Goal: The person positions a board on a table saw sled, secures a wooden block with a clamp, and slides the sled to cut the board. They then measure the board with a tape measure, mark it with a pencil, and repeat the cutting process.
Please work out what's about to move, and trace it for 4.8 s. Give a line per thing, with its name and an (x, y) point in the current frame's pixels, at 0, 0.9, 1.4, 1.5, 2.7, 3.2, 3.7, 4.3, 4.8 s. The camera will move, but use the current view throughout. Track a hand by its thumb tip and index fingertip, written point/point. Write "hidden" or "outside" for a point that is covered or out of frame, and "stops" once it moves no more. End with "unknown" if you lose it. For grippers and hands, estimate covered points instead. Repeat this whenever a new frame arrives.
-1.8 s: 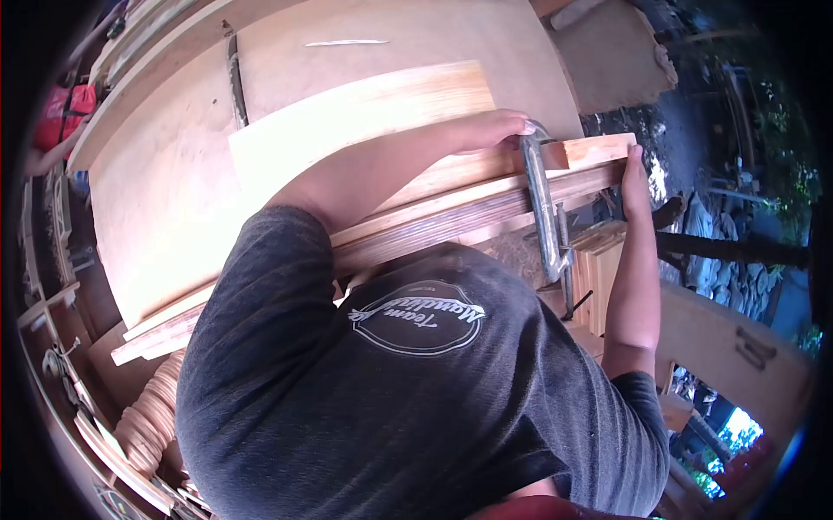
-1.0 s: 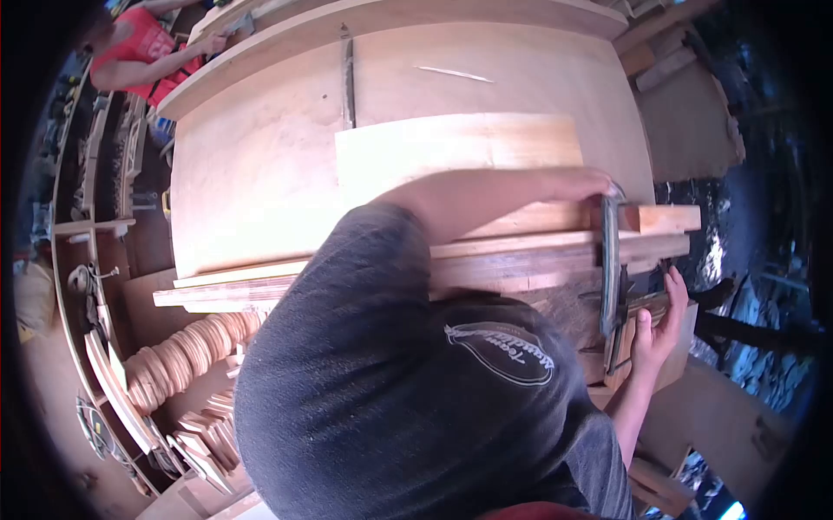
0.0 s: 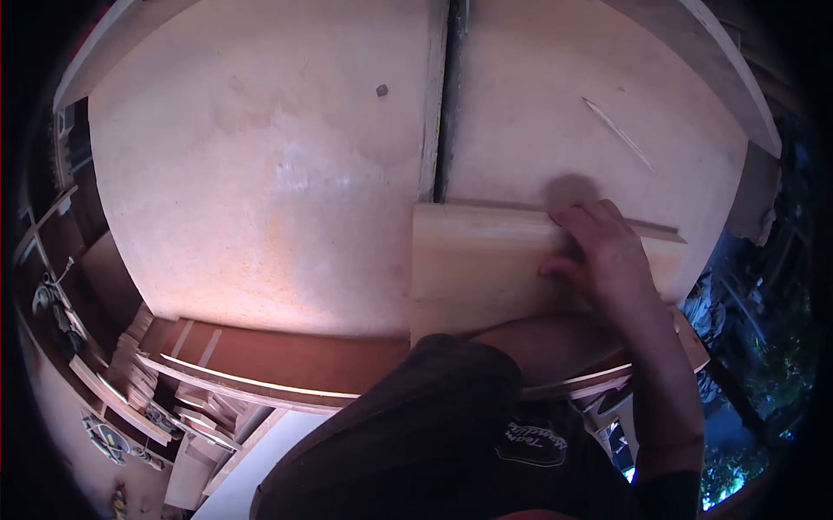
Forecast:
wide pale wooden board: (534, 266) (594, 330) stops
metal C-clamp: hidden (639, 380) (638, 381) (642, 381) (628, 387) (632, 381) (632, 377) (623, 354) (625, 353)
small wooden block: (690, 344) (677, 356) (673, 349) (672, 348) hidden (679, 352) (681, 363) (684, 354) (683, 353)
left hand: (669, 352)/(664, 339) (671, 351)/(662, 336) (667, 348)/(658, 337) (669, 352)/(660, 339) (663, 359)/(665, 340) (668, 358)/(662, 340) (667, 342)/(661, 337) (673, 330)/(672, 328) (672, 326)/(669, 327)
right hand: (553, 266)/(561, 216) (714, 363)/(706, 346) (706, 351)/(701, 337) (705, 350)/(699, 338) unknown

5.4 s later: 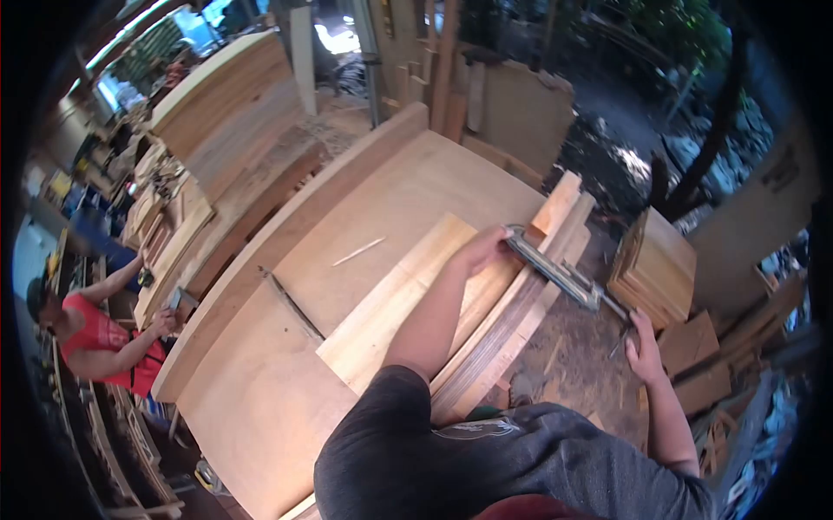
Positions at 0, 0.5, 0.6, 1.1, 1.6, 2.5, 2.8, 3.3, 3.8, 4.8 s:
metal C-clamp: (552, 270) (555, 273) (558, 275) (537, 277) stops
small wooden block: (556, 205) (553, 204) (552, 204) (533, 205) (541, 205) (542, 206) (530, 206) (548, 204) (554, 206) (542, 204)
left hand: (507, 229)/(521, 228) (511, 223)/(522, 228) (525, 219)/(524, 226) (506, 223)/(493, 219) (513, 224)/(499, 221) (512, 226)/(499, 221) (500, 222)/(488, 220) (516, 226)/(497, 220) (518, 220)/(505, 215) (512, 220)/(496, 215)
right hand: (624, 340)/(631, 314) (607, 345)/(620, 335) (607, 346)/(619, 334) (607, 350)/(619, 338) (614, 351)/(623, 338) (636, 324)/(636, 327) (650, 301)/(640, 316) (646, 305)/(643, 318) (658, 296)/(649, 307) (622, 317)/(620, 307)

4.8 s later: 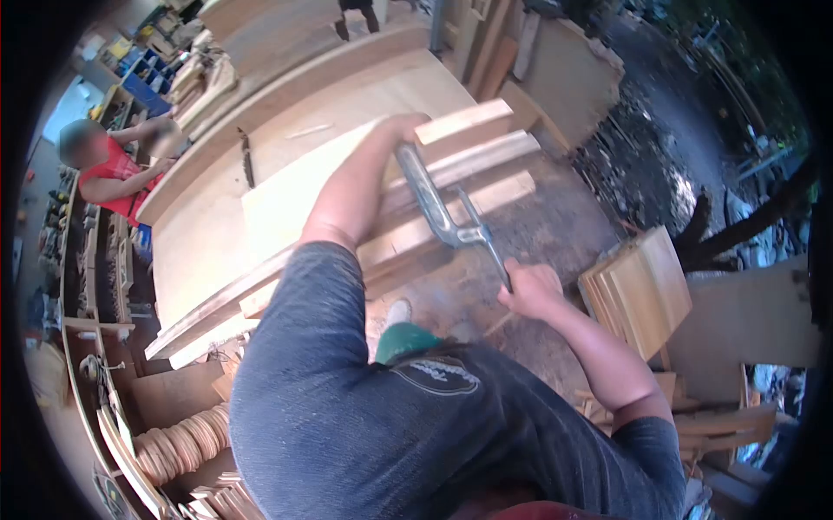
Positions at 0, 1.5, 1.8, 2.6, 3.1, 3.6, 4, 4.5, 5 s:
wide pale wooden board: (302, 195) (302, 195) (302, 195) (320, 198) (322, 196) (315, 200) (310, 205) (307, 205) (314, 216)
metal C-clamp: (427, 195) (438, 187) (462, 183) stops
small wooden block: (465, 126) (486, 124) stops
plywood table saw sled: (260, 188) (260, 188) (260, 188) (249, 202) (262, 204) stops
left hand: (437, 136)/(432, 131) (385, 143)/(385, 139) (239, 251)/(240, 244) (225, 273)/(229, 274) (231, 263)/(232, 266) (259, 247)/(257, 249) (265, 254)/(262, 258) (265, 248)/(260, 259) (265, 258)/(267, 256)
right hand: (507, 284)/(515, 274) (499, 284)/(504, 269) (484, 262)/(499, 220) (325, 177)/(326, 142) (328, 172)/(318, 148) (334, 174)/(322, 149) (333, 174)/(326, 154) (338, 174)/(324, 152) (340, 172)/(322, 150)

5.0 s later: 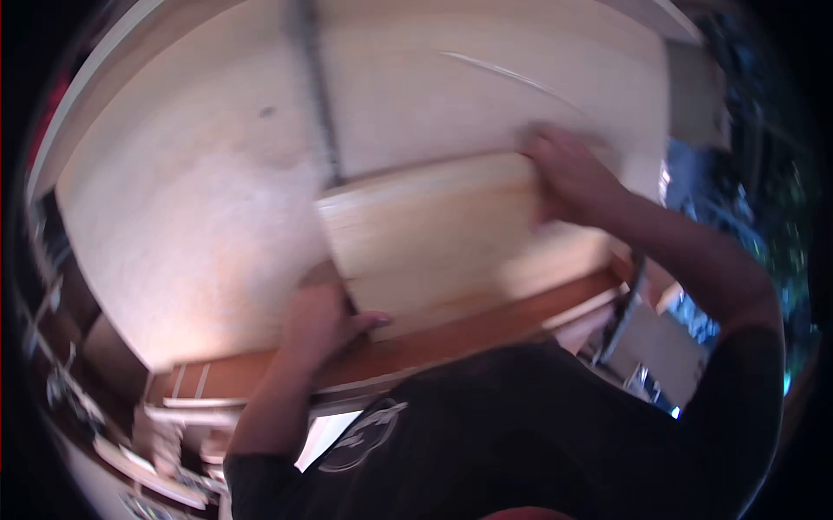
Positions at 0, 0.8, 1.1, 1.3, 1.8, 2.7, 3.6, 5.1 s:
wide pale wooden board: (456, 240) (487, 270) (474, 219) (477, 220) (476, 231) (477, 251) (473, 242) (473, 245)
plywood table saw sled: (345, 188) (345, 188) (342, 203) (342, 214) (345, 251) (342, 249) (339, 185) (339, 185)
left hand: (376, 320)/(356, 289) (403, 368)/(359, 357) (412, 382)/(371, 369) (414, 382)/(375, 374) (416, 398)/(383, 383) (408, 394)/(379, 375) (373, 292)/(339, 242) (381, 292)/(347, 242)
right hand: (542, 217)/(527, 147) (503, 232)/(522, 144) (494, 222)/(522, 139) (494, 225)/(522, 142) (497, 236)/(526, 157) (502, 248)/(526, 161) (505, 236)/(522, 144) (505, 232)/(506, 146)

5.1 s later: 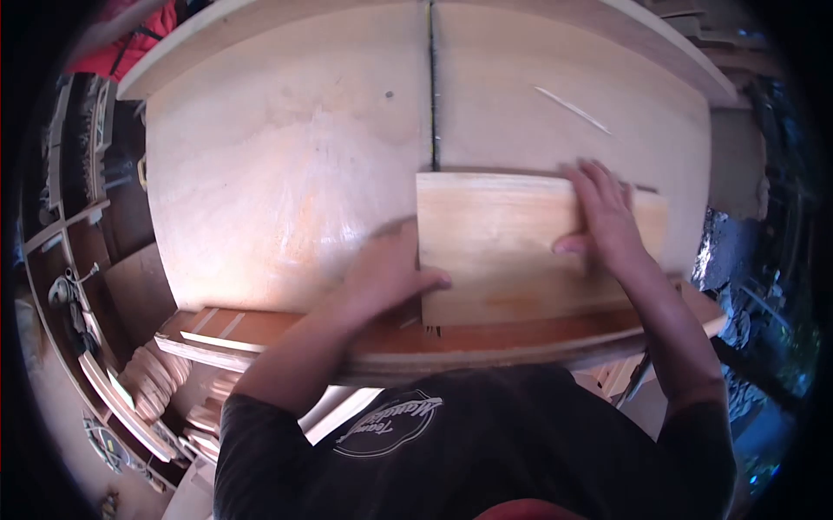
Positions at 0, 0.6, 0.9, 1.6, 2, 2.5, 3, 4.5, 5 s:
wide pale wooden board: (534, 250) (541, 194) (533, 174) (524, 165) (524, 165) (501, 119) (566, 124) (553, 169) (554, 155)
plywood table saw sled: (433, 175) (465, 178) (436, 169) (402, 172) (407, 137) (412, 111) (433, 71) (516, 195) (436, 110)
pale pencil: (573, 109) (573, 109) (573, 109) (526, 53) hidden hidden hidden outside outside
left hand: (448, 272)/(426, 223) (497, 334)/(486, 297) (498, 325)/(471, 286) (504, 332)/(474, 313) (508, 328)/(476, 306) (488, 366)/(471, 360) (376, 252)/(376, 242) (603, 292)/(589, 296) (608, 292)/(591, 295)
right hand: (561, 244)/(572, 169) (531, 183)/(562, 117) (529, 175)/(552, 108) (527, 73)/(541, 53) (578, 18)/(577, 4) (543, 133)/(557, 103) (568, 101)/(578, 79) (565, 139)/(577, 99) (572, 130)/(584, 94)

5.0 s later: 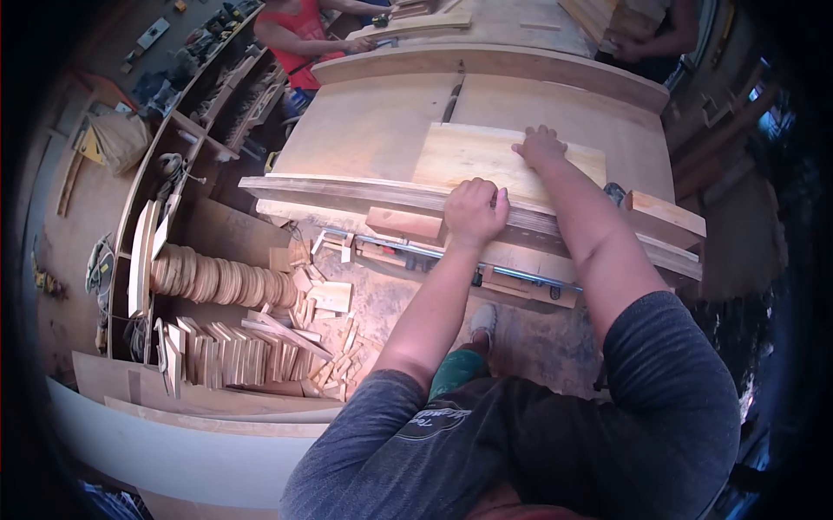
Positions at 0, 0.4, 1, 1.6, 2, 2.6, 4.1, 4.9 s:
wide pale wooden board: (508, 162) (514, 154) (523, 160) (523, 160) (523, 160) (523, 160) (523, 160) (506, 240)
plywood table saw sled: (442, 130) (446, 135) (451, 133) (453, 121) (425, 187) (417, 193) (368, 217) (375, 206)
narrow wooden offcut strip: hidden hidden (438, 143) (438, 143) (438, 143) (438, 143) (430, 217) (419, 222)
left hand: (503, 187)/(493, 192) (506, 182)/(497, 185) (507, 170)/(500, 173) (522, 169)/(509, 162) (506, 245)/(494, 235) (363, 261)/(384, 252) (399, 251)/(370, 251) (360, 210)/(343, 224)
right hand: (515, 144)/(529, 129) (518, 169)/(531, 168) (516, 226)/(531, 190) (525, 208)/(529, 173) (512, 273)/(520, 228) (499, 305)/(518, 267) (479, 346)/(499, 314) (497, 223)/(523, 207)

